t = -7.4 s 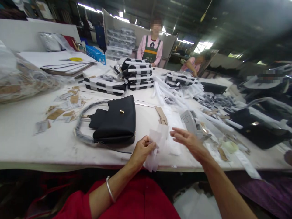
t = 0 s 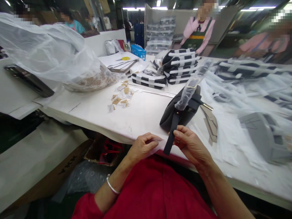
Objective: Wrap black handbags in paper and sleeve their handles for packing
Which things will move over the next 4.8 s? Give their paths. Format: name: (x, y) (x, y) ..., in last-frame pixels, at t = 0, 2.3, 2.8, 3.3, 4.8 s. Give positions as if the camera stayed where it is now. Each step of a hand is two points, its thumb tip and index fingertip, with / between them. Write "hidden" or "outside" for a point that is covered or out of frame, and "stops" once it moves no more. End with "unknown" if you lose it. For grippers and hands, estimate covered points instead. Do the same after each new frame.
black handbag: (182, 109) hidden hidden (187, 100) (183, 108)
translucent plastic sleeve: (157, 147) hidden hidden (171, 117) (169, 126)

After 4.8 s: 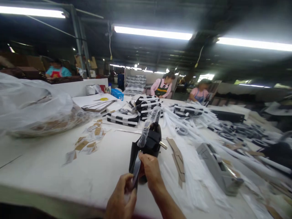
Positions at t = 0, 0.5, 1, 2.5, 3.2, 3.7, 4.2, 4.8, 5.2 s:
black handbag: (147, 149) (149, 145) (150, 144) (148, 149) (150, 149) (151, 148) (149, 148) (147, 147) (145, 146)
translucent plastic sleeve: (136, 172) (133, 170) (136, 169) (136, 167) (135, 171) (136, 174) (137, 170) (137, 170) (132, 188)
piece of clear tape: hidden hidden hidden hidden hidden (243, 180) (196, 171) (139, 159) (139, 164)
right hand: (140, 151)/(140, 164) (138, 151)/(136, 163) (139, 151)/(142, 165) (240, 168)/(240, 168) (234, 169)/(232, 174) (248, 178)/(251, 186) unknown

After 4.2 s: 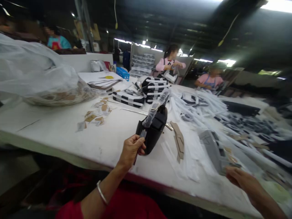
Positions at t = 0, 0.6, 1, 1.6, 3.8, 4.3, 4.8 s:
translucent plastic sleeve: (140, 145) (140, 144) (135, 158) (137, 163) hidden (141, 154) (140, 146)
piece of clear tape: (196, 151) (142, 136) (142, 140) (144, 143) hidden hidden hidden

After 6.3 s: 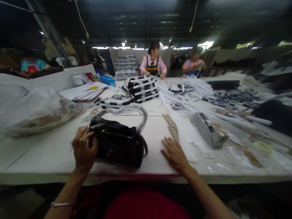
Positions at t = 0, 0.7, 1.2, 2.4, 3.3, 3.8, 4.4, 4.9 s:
black handbag: (118, 143) (118, 142) (142, 129) (140, 131) (140, 131) (140, 131) (136, 128) (134, 129)
translucent plastic sleeve: hidden hidden hidden hidden (144, 170) (133, 182) (124, 174) (124, 174)
left hand: (97, 138)/(94, 133) (118, 157)/(110, 149) (137, 130)/(138, 127) unknown
right hand: (162, 150)/(161, 141) (143, 141)/(137, 142) (144, 151)/(147, 136) (167, 150)/(164, 144) (148, 164)/(150, 166) (151, 151)/(153, 156) (139, 152)/(142, 153) (135, 155)/(137, 154)

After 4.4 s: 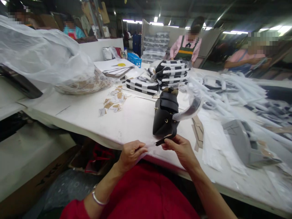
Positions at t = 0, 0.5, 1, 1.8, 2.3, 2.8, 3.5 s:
translucent plastic sleeve: (145, 152) (146, 152) (153, 154) (162, 166) (163, 165) (165, 163) (162, 123)
left hand: (148, 148)/(146, 150) (147, 153)/(145, 151) (158, 141)/(155, 144) (166, 130)/(164, 132) (162, 155)/(160, 156) (166, 152)/(167, 162) (160, 115)/(160, 123)
right hand: (165, 139)/(166, 140) (163, 140)/(162, 140) (168, 137)/(165, 136) (168, 157)/(162, 147) (164, 153)/(162, 152) (179, 143)/(172, 140) (177, 136)/(171, 138)

